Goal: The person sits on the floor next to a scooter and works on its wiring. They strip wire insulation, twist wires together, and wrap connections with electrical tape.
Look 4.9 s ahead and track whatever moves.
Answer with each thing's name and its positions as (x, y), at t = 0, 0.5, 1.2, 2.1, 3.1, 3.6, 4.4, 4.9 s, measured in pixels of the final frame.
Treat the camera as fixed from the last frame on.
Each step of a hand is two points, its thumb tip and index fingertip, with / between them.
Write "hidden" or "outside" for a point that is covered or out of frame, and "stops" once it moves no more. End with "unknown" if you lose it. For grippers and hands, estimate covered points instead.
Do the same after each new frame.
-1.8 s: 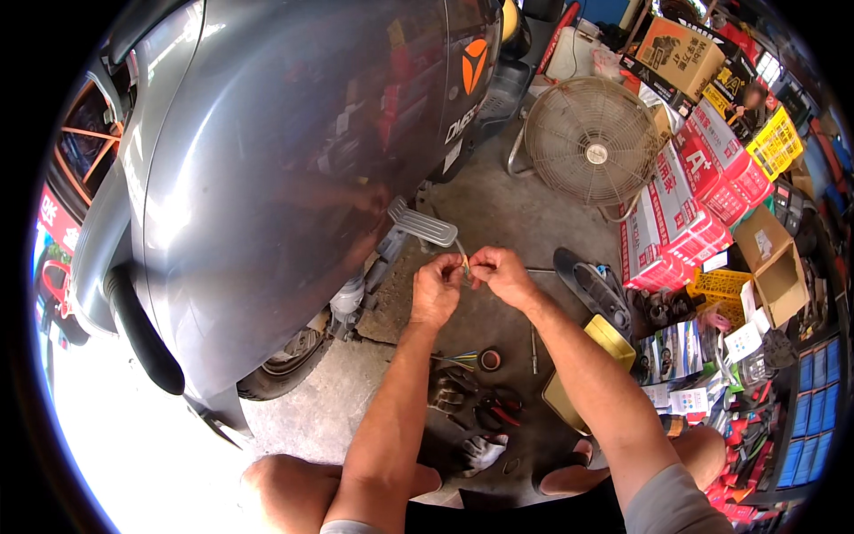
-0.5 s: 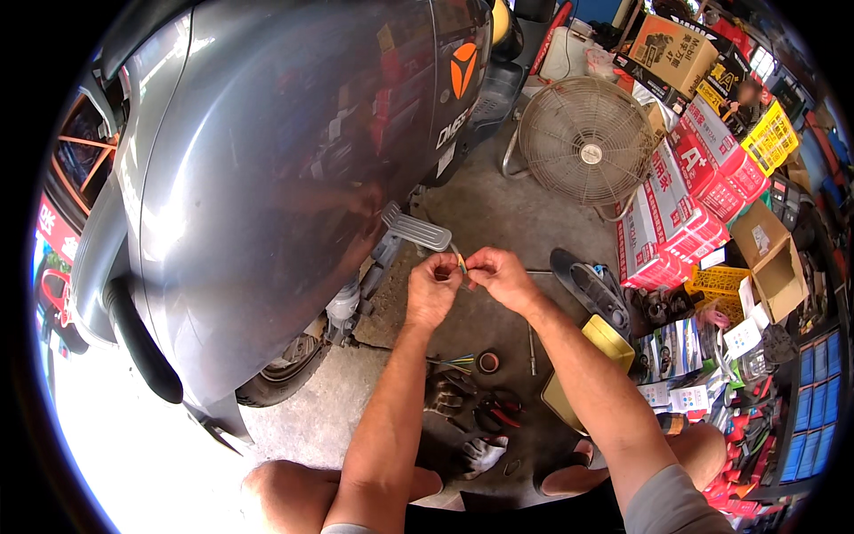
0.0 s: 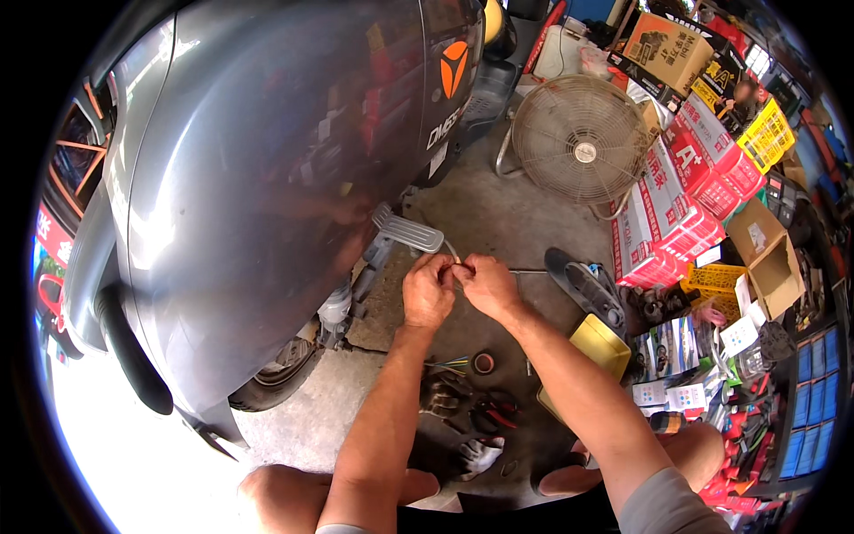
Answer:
gray cable with colored wire ends: (456, 259) (467, 258) (451, 267) (424, 257) (434, 259) (437, 259) (446, 260) (430, 262)
dirty work glove with red-edged cuff: (444, 392) (444, 392) (444, 392) hidden (440, 394) (470, 350) (455, 267) (482, 275)
left hand: (449, 269)/(450, 261) (460, 269)/(461, 267) (445, 271)/(448, 270) (414, 254)/(419, 257) (427, 252)/(429, 258) (429, 249)/(433, 259) (441, 247)/(443, 249) (422, 256)/(426, 261)
right hand: (456, 268)/(466, 273) (469, 264)/(471, 277) (464, 264)/(458, 278) (429, 264)/(423, 276) (449, 397)/(444, 388) (472, 358)/(474, 357) (453, 250)/(445, 255) (487, 277)/(486, 276)

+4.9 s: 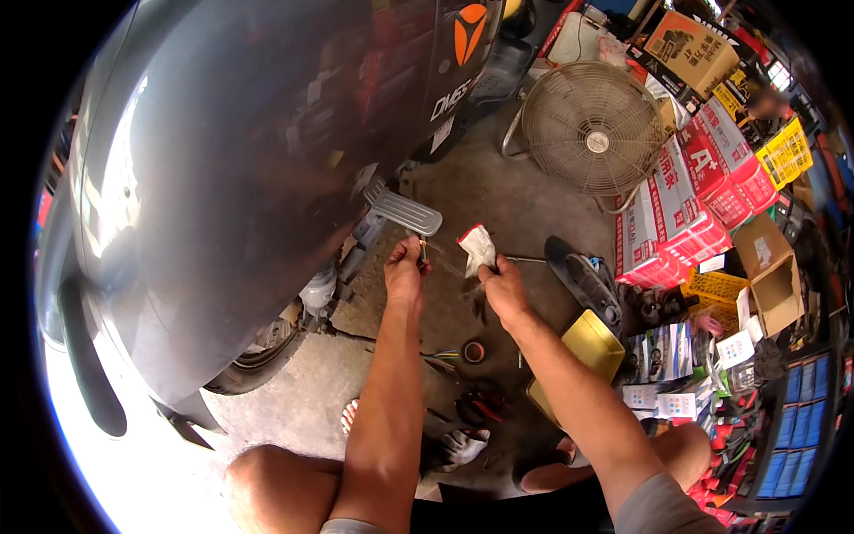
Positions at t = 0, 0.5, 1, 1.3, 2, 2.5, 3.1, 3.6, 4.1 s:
gray cable with colored wire ends: (423, 244) (439, 244) (445, 230) (442, 228) (443, 232) (443, 231) (442, 234) stops
dirty work glove with red-edged cuff: (478, 263) (354, 372) stops
white work glove with dark fingers: (463, 447) (463, 447) (463, 447) (463, 447) (463, 447) (463, 447) (473, 422) (465, 433) (453, 482)
left hand: (414, 238)/(418, 244) (434, 237)/(436, 240) (441, 229)/(444, 232) (437, 226)/(441, 228) (439, 232)/(443, 236) (439, 226)/(444, 232) (437, 230)/(442, 235) stops
right hand: (482, 264)/(481, 263) (467, 288)/(459, 299) (449, 232)/(453, 254) (447, 233)/(452, 252) (485, 322)/(483, 330) (496, 400)/(495, 400) (481, 410)/(487, 407) (469, 423)/(474, 417) (485, 401)/(492, 393)

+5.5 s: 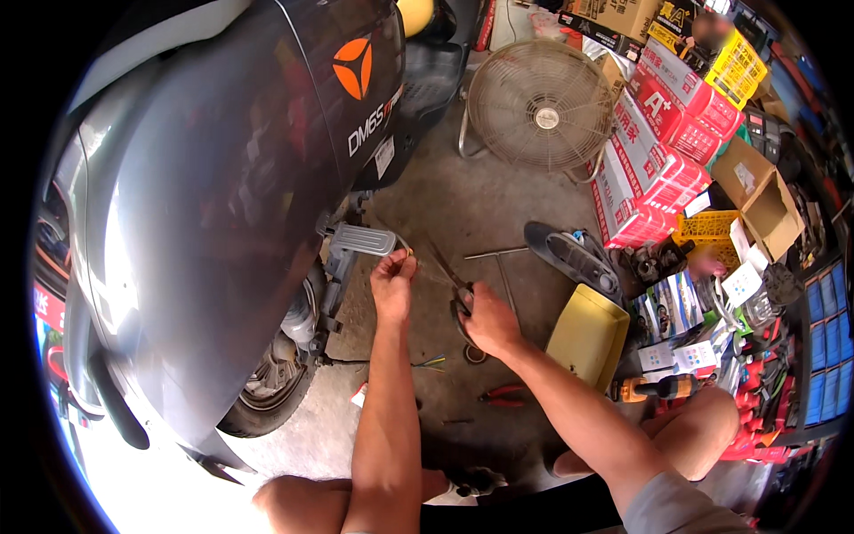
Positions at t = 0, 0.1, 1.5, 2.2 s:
large black-handled scissors: (459, 290) (455, 285) (439, 268) (440, 264)
right hand: (459, 317)/(476, 308) (455, 312)/(474, 295) (460, 290)/(465, 276) (460, 287)/(466, 272)

